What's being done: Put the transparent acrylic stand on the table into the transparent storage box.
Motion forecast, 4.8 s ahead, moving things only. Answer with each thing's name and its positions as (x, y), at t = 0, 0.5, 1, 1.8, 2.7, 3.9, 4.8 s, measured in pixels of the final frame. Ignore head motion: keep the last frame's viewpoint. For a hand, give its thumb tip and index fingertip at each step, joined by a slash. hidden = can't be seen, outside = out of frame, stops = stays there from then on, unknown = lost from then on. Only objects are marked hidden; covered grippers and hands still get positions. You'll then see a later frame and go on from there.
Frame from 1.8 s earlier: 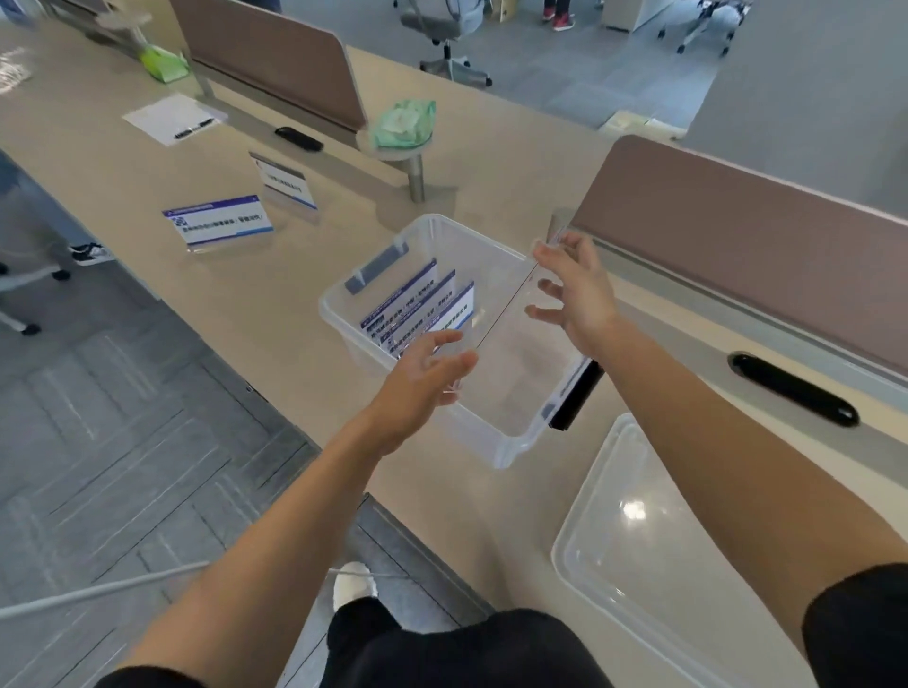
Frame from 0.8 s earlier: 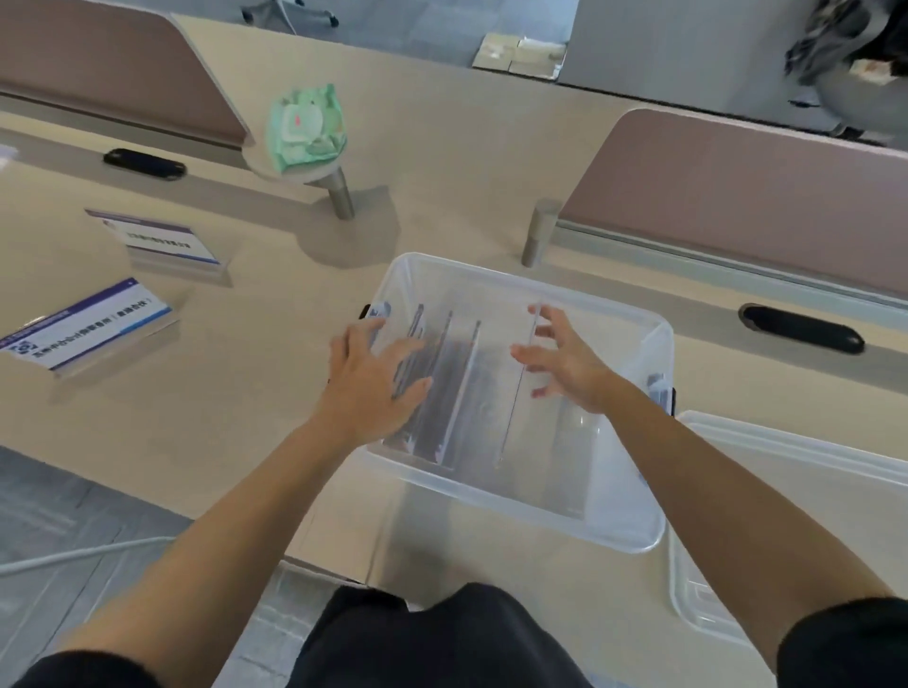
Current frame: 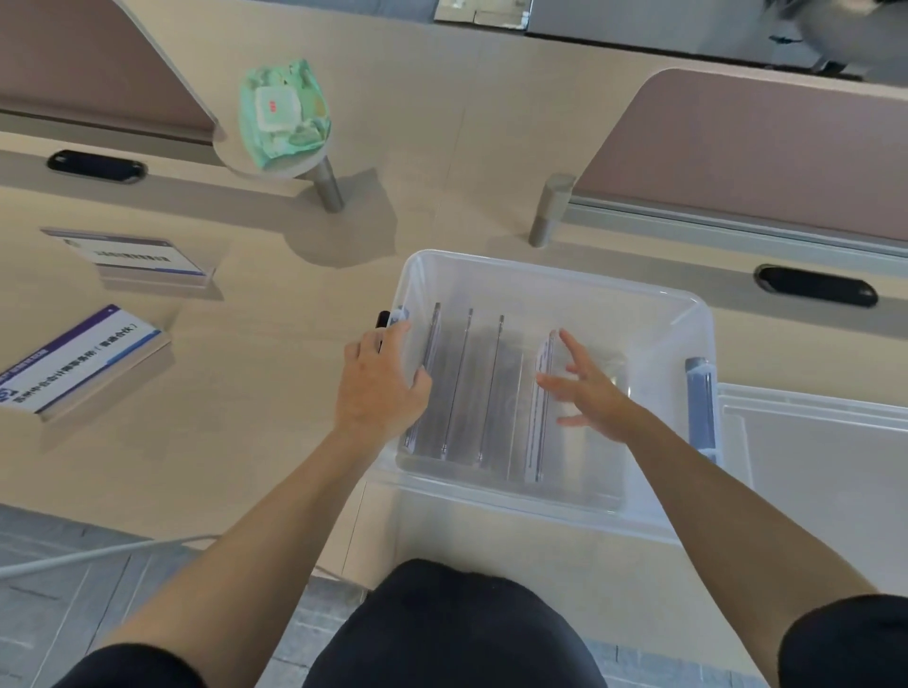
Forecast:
clear acrylic name stand: (542, 407) (539, 402) (528, 395) (524, 397) stops
left hand: (417, 366)/(401, 321) (417, 367)/(403, 322) (417, 366)/(403, 321) (417, 365)/(403, 321) (405, 364)/(397, 343) outside outside/(9, 387)
right hand: (530, 378)/(554, 328) (527, 425)/(535, 350) (513, 416)/(529, 343) (512, 419)/(522, 346) (516, 365)/(515, 358) (56, 339)/(95, 340) (96, 308)/(113, 292)

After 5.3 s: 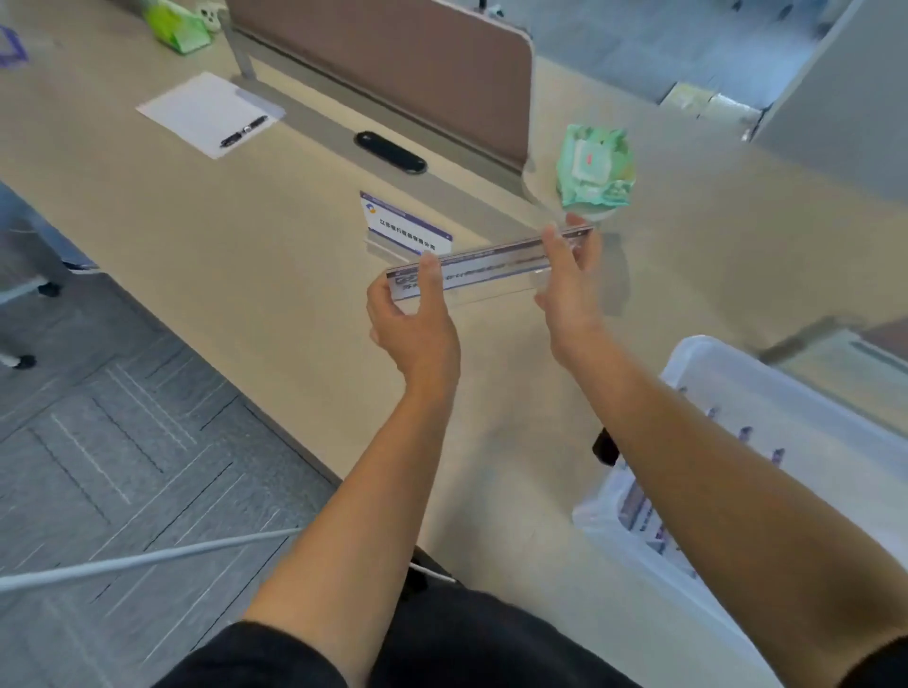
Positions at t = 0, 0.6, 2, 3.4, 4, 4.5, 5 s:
acrylic name stand with long text: (487, 265) (823, 370) (818, 558) (796, 559) stops
left hand: (423, 252)/(417, 275) (773, 365)/(693, 396) (710, 506)/(701, 503) (708, 506)/(691, 507) (706, 504)/(693, 507) (752, 438)/(753, 435) (612, 368)/(615, 371)
right hand: (544, 223)/(557, 211) outside (855, 519)/(840, 478) (822, 524)/(819, 499) (829, 522)/(822, 498) (876, 496)/(861, 477) (723, 379)/(707, 369)

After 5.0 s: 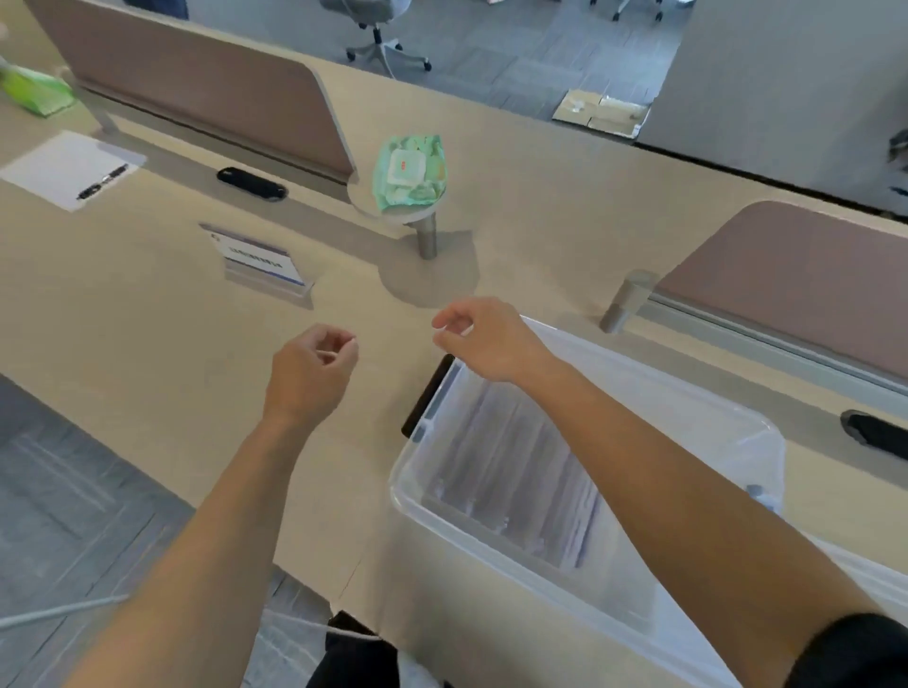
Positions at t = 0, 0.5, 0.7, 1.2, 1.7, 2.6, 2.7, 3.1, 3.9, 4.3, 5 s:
acrylic name stand with colorful logo: (257, 260) (257, 260) (257, 260) (238, 255) (266, 284) (680, 350) (752, 370) (822, 419) (669, 507) (618, 513) (631, 521)
left hand: (352, 344)/(355, 346) (197, 295)/(200, 292) (190, 271)/(182, 256) (209, 257)/(218, 239) (231, 304)/(243, 295) (622, 353)/(608, 352) (685, 376)/(665, 374) (785, 504)/(731, 358) (477, 421)/(468, 381) (458, 411)/(452, 358) (451, 407)/(450, 360)
right hand: (437, 333)/(434, 328) (294, 283)/(303, 284) (280, 269)/(291, 265) (273, 263)/(278, 269) (311, 277)/(316, 280) (701, 290)/(664, 296) (735, 295)/(713, 294) (782, 347)/(836, 285) (654, 441)/(686, 398) (611, 459)/(640, 422) (637, 478)/(661, 443)

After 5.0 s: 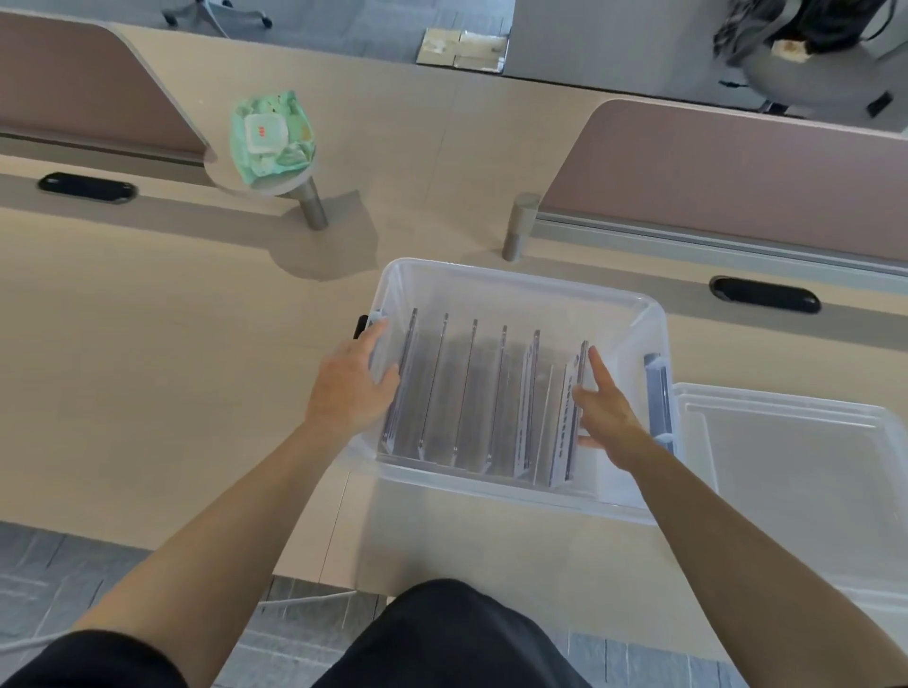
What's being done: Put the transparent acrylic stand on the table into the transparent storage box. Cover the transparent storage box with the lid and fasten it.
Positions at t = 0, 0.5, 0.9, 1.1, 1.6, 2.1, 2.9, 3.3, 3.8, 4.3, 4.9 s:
left hand: (392, 363)/(381, 318) (392, 365)/(383, 318) (392, 365)/(383, 319) (392, 365)/(383, 318) (392, 364)/(384, 318) (430, 408)/(432, 359) (493, 460)/(506, 383) (461, 464)/(476, 379) (461, 463)/(478, 387) (571, 390)/(574, 384) (851, 410)/(832, 382)
right hand: (573, 384)/(587, 349) (569, 382)/(569, 346) (566, 379)/(568, 344) (567, 381)/(568, 346) (567, 383)/(567, 348) (537, 388)/(548, 347) (488, 466)/(499, 376) (514, 475)/(523, 377) (516, 475)/(525, 381) (694, 403)/(688, 399) outside

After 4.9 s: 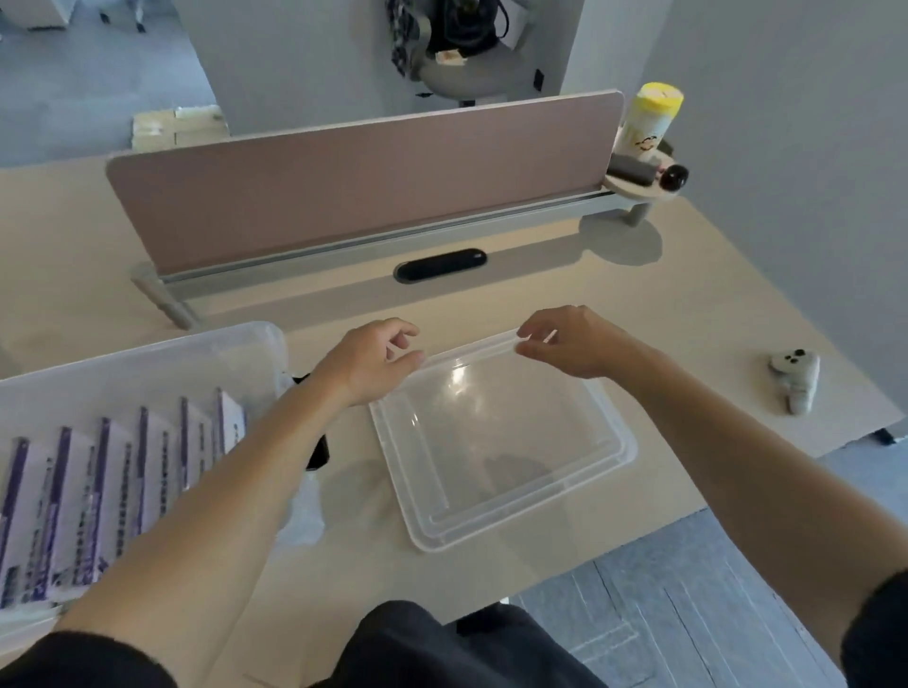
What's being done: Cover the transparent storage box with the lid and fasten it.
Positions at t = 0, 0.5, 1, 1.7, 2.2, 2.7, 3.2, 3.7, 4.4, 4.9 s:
transparent storage box lid: (497, 433) (519, 424) (528, 435) (527, 313) (510, 358) (510, 436) (500, 421) (519, 418) (405, 388) (94, 523)
left hand: (425, 351)/(419, 331) (454, 392)/(432, 344) (452, 405)/(430, 368) (467, 278)/(444, 279) (467, 345)/(445, 331) (482, 524)/(461, 503) (450, 453)/(416, 444) (448, 437)/(400, 421) (269, 433)/(217, 412) outside
right hand: (517, 346)/(521, 337) (526, 360)/(507, 324) (526, 382)/(496, 339) (540, 254)/(544, 244) (570, 326)/(568, 319) (557, 512)/(558, 481) (580, 391)/(600, 374) (579, 363)/(604, 373) (535, 312)/(555, 278) (251, 403)/(253, 345)

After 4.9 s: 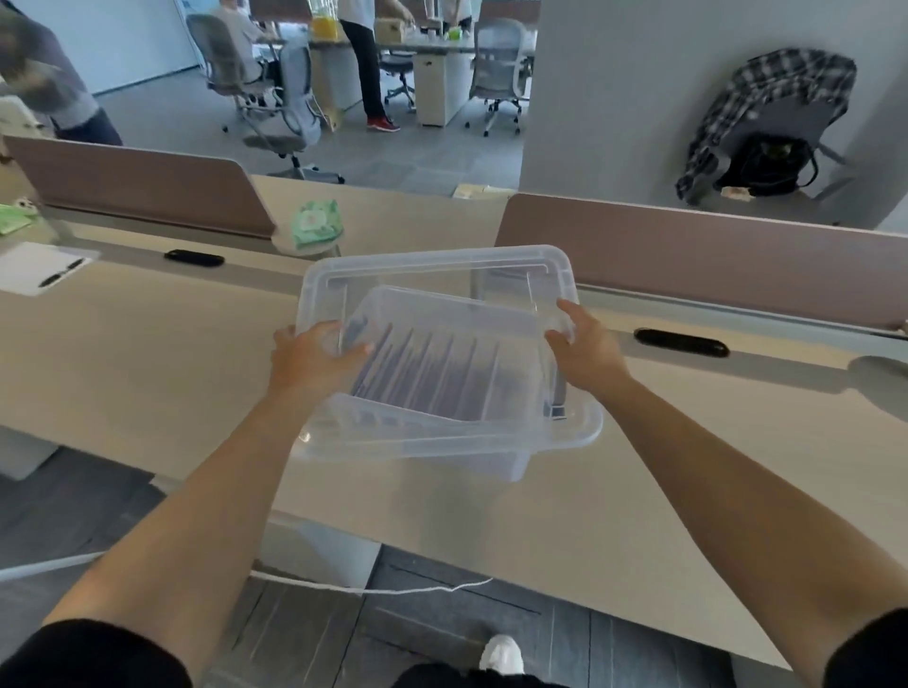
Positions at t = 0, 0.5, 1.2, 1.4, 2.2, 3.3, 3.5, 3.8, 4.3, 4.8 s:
left hand: (371, 344)/(341, 324) (370, 327)/(350, 312) (374, 328)/(359, 314) (371, 330)/(356, 312) (438, 329)/(434, 309) (429, 339)/(422, 309) (426, 331)/(422, 311) (353, 311)/(328, 320) (374, 309)/(349, 327) (400, 319)/(343, 305)
right hand: (551, 327)/(562, 299) (530, 333)/(535, 317) (545, 359)/(553, 340) (535, 362)/(545, 345) (452, 339)/(471, 315) (449, 343)/(476, 319) (455, 341)/(481, 319) (537, 331)/(585, 343) (518, 331)/(535, 359) (492, 346)/(535, 357)

